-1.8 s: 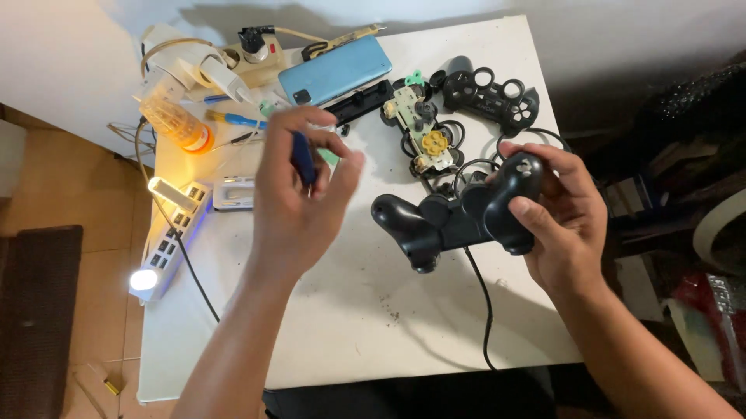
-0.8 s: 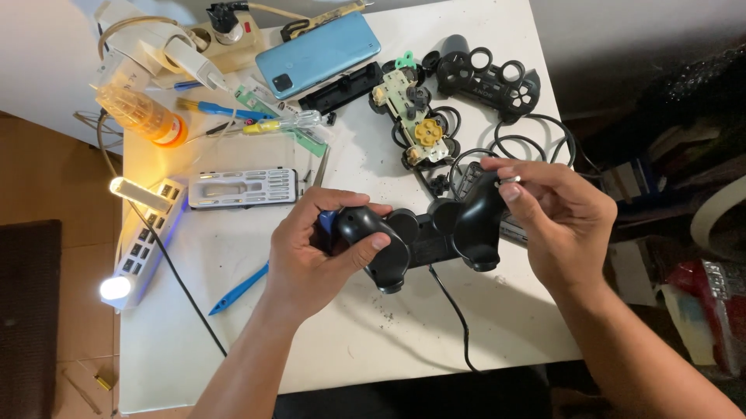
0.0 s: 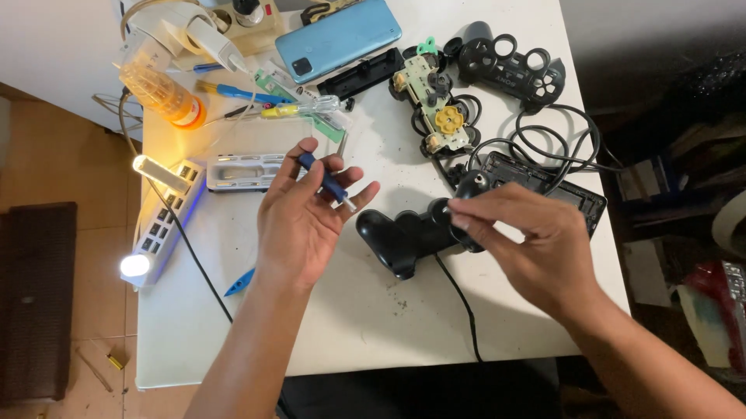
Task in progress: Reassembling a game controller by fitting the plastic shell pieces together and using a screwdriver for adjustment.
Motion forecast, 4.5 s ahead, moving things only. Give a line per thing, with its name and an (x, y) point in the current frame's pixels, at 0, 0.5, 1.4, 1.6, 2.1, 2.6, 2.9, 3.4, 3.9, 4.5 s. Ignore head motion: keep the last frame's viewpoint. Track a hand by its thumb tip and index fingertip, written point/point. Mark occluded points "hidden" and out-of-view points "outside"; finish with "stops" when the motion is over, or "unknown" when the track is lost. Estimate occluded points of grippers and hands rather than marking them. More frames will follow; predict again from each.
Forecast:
black game controller: (424, 232) (424, 232) (424, 232) (424, 232) (424, 232) (424, 232) (424, 232) (428, 233) (430, 230) (427, 249)
dark blue precision screwdriver: (328, 182) (362, 199) (370, 205) (378, 216) (361, 211) (240, 184) (345, 280) (338, 295) (338, 275) (332, 290)
small metal screwdriver bit: (446, 209) (398, 227) (411, 225) (428, 237) (386, 192) (235, 133) (364, 254) (348, 263) (337, 247) (328, 265)
left hand: (320, 166)/(312, 149) (352, 184)/(344, 175) (373, 199)/(350, 202) (389, 213)/(368, 211) (383, 218)/(387, 187) (234, 160)/(239, 146) (363, 276)/(372, 247) (367, 291)/(352, 281) (396, 282)/(348, 275) (388, 294)/(339, 292)
right hand: (456, 224)/(451, 204) (405, 239)/(408, 227) (412, 238)/(414, 217) (428, 250)/(438, 225) (429, 210)/(422, 165) (502, 274)/(522, 225) (462, 276)/(499, 195) (467, 283)/(488, 186) (465, 263)/(478, 169) (467, 300)/(474, 195)

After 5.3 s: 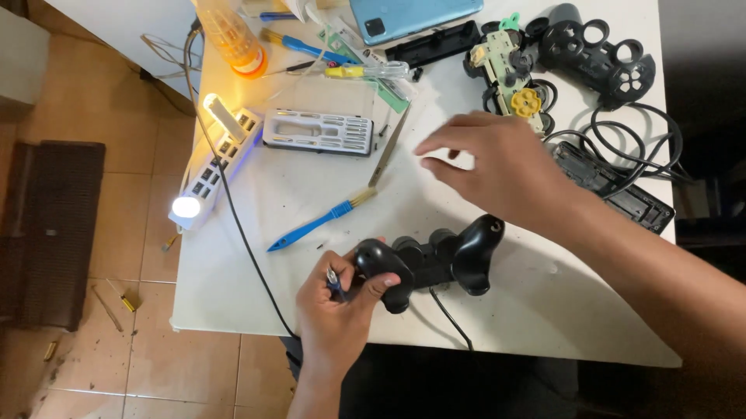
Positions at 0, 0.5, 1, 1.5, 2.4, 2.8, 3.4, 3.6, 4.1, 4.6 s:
black game controller: (430, 262) (418, 269) (419, 270) (416, 265) (412, 265) (408, 266) (406, 279) (408, 281) (408, 285) (408, 275)
dark blue precision screwdriver: (336, 285) (339, 309) (326, 291) (322, 295) (322, 294) (321, 295) (298, 292) (296, 294) (294, 293) (296, 302)
small metal screwdriver bit: (329, 269) (336, 302) (315, 273) (309, 279) (308, 280) (309, 282) (274, 276) (272, 277) (266, 276) (266, 291)
tiny dark screw: (375, 147) (390, 149) (407, 151) (502, 253) (416, 262) (453, 261) (513, 259) (513, 260) (512, 260) (485, 285)
left hand: (392, 278)/(345, 292) (387, 293)/(348, 312) (373, 278)/(339, 299) (363, 282)/(337, 302) (362, 281)/(334, 303) (361, 282)/(334, 304) (331, 283)/(307, 301) (332, 286)/(308, 302) (328, 287)/(303, 305) (337, 291)/(306, 313)
right hand: (425, 163)/(416, 153) (377, 144)/(382, 153) (412, 161)/(417, 161) (514, 261)/(500, 258) (426, 268)/(430, 263) (420, 270)/(430, 268) (519, 261)/(509, 258) (517, 260)/(509, 259) (515, 260)/(509, 261) (488, 292)/(486, 289)

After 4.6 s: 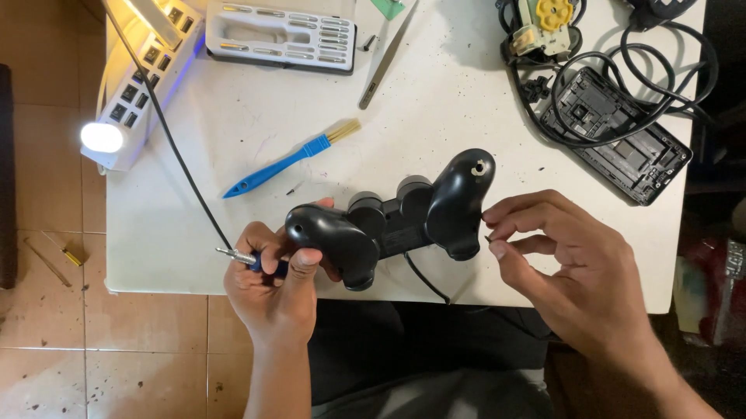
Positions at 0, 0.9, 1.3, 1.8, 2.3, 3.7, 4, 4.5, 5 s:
black game controller: (399, 227) (399, 228) (408, 231) (409, 243) (416, 236) (460, 189) (486, 180) (577, 177) (559, 199)
dark blue precision screwdriver: (261, 263) (264, 272) (270, 271) (267, 267) (280, 269) (426, 216) (501, 288) (497, 358) hidden
small metal screwdriver bit: (220, 250) (223, 264) (230, 264) (225, 255) (239, 259) hidden (519, 302) hidden hidden
left hand: (314, 249)/(275, 275) (319, 261)/(281, 278) (327, 256)/(286, 278) (312, 253)/(278, 276) (335, 250)/(294, 279) (478, 206)/(441, 232) (542, 249)/(507, 276) (601, 288)/(525, 317) (589, 317)/(521, 374)
right hand: (494, 246)/(491, 243) (476, 228)/(475, 207) (472, 231)/(468, 193) (504, 266)/(478, 200) (484, 242)/(458, 207) (544, 195)/(493, 155) (559, 218)/(527, 161) (697, 277)/(700, 182) (661, 307)/(722, 278)

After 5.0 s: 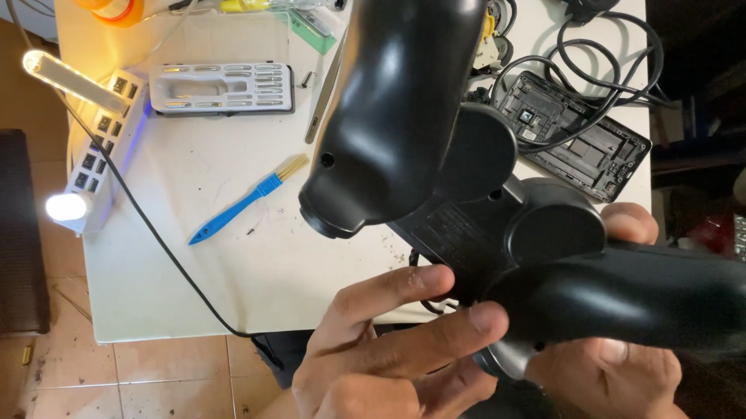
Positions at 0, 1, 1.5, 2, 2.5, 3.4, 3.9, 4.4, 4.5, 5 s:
black game controller: (472, 227) (501, 245) (525, 261) (492, 243) (436, 194) (421, 203) (415, 197) (357, 170) stops
dark blue precision screwdriver: hidden hidden hidden hidden (270, 179) (252, 167) (235, 181) (201, 173) (208, 171) (205, 167)
small metal screwdriver bit: hidden hidden hidden hidden (233, 149) (203, 135) (183, 159) (147, 148) (156, 145) (154, 139)
left hand: (492, 353)/(425, 418) (477, 377)/outside (494, 389)/outside (424, 352)/(371, 349) (387, 188)/(288, 182) (373, 174)/(269, 169) (360, 174)/(256, 177) (315, 140)/(224, 170) (319, 138)/(231, 165) (317, 137)/(230, 164)

